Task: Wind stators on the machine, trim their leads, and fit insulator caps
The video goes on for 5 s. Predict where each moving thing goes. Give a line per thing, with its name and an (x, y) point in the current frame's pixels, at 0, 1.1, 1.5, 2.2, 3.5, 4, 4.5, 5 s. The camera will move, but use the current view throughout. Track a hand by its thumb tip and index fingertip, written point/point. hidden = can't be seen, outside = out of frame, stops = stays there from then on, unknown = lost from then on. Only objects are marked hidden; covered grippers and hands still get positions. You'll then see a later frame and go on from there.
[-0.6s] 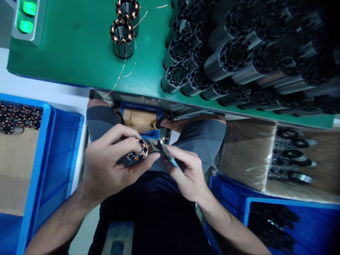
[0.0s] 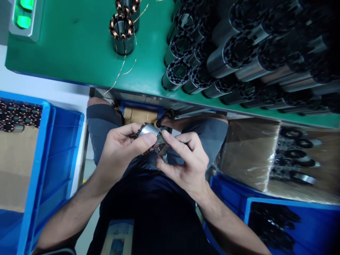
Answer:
blue-handled wire cutters: (164, 147) (150, 144) (147, 148) (163, 158) (166, 150) (164, 151) (155, 145) (152, 144)
copper-wound stator: (149, 136) (20, 143) hidden hidden hidden hidden hidden hidden
copper-wound stator: (122, 33) (122, 33) (122, 33) (120, 68) (136, 134) (148, 135) (111, 126) (17, 146)
left hand: (158, 135)/(155, 138) (22, 144)/(19, 144) (13, 122)/outside (128, 76)/(124, 76) (143, 137)/(135, 138) (163, 135)/(152, 139) (125, 123)/(116, 130) (25, 145)/(23, 147)
right hand: (158, 150)/(156, 131) (148, 150)/(147, 127) (148, 153)/(144, 134) (162, 163)/(151, 142) (164, 157)/(154, 130) (160, 150)/(154, 129) (151, 151)/(142, 133) (145, 149)/(145, 135)

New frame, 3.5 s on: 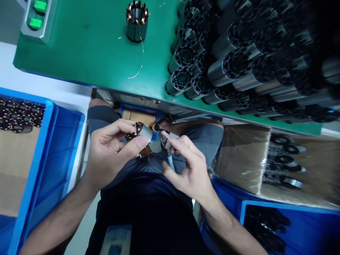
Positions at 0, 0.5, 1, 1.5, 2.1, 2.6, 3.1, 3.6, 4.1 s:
blue-handled wire cutters: (168, 152) (166, 153) (156, 147) (152, 146) (143, 153) (168, 163) (173, 160) (172, 162) (166, 159)
copper-wound stator: (141, 135) (153, 136) (115, 127) (15, 144) hidden hidden hidden hidden hidden
copper-wound stator: (137, 22) (137, 22) (137, 22) (137, 22) (137, 22) (133, 88) (146, 154) (142, 153) (151, 138)
left hand: (148, 138)/(139, 139) (168, 136)/(156, 141) (130, 124)/(119, 131) (22, 144)/(20, 145) (60, 63)/(31, 18) (152, 93)/(138, 96) (166, 156)/(148, 159) (158, 152)/(146, 158) (157, 145)/(151, 145)
right hand: (165, 159)/(157, 132) (161, 152)/(158, 131) (152, 153)/(143, 135) (145, 152)/(145, 138) (141, 161)/(134, 144) (163, 169)/(156, 149) (169, 170)/(154, 143) (167, 170)/(151, 149) (158, 160)/(156, 135)

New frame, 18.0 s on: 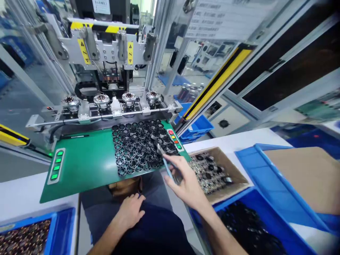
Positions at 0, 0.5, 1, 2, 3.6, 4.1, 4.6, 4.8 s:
blue-handled wire cutters: (166, 163) (175, 151) (163, 143) (165, 139) stops
copper-wound stator: (70, 101) (70, 101) (70, 101) (73, 107) hidden hidden hidden (87, 156)
copper-wound stator: (102, 98) (102, 98) (102, 98) (98, 103) hidden hidden hidden (99, 148)
copper-wound stator: (152, 95) (152, 95) (152, 95) hidden hidden (150, 92) (159, 88) (162, 74)
left hand: (142, 212)/(144, 200) (130, 225)/(134, 208) unknown
right hand: (165, 174)/(161, 156) (175, 156)/(171, 142) (157, 141)/(155, 130) (93, 109)/(95, 106) unknown

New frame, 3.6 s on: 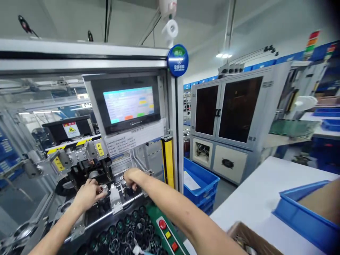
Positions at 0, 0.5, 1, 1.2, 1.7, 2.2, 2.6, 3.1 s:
copper-wound stator: (102, 189) (102, 189) (102, 191) (103, 189) (93, 181) outside outside outside
copper-wound stator: hidden (125, 180) (127, 180) (123, 172) outside outside outside outside
left hand: (104, 192)/(100, 197) (107, 193)/(101, 199) (106, 193)/(100, 197) (106, 194)/(101, 193) (96, 188)/(92, 188) outside outside outside

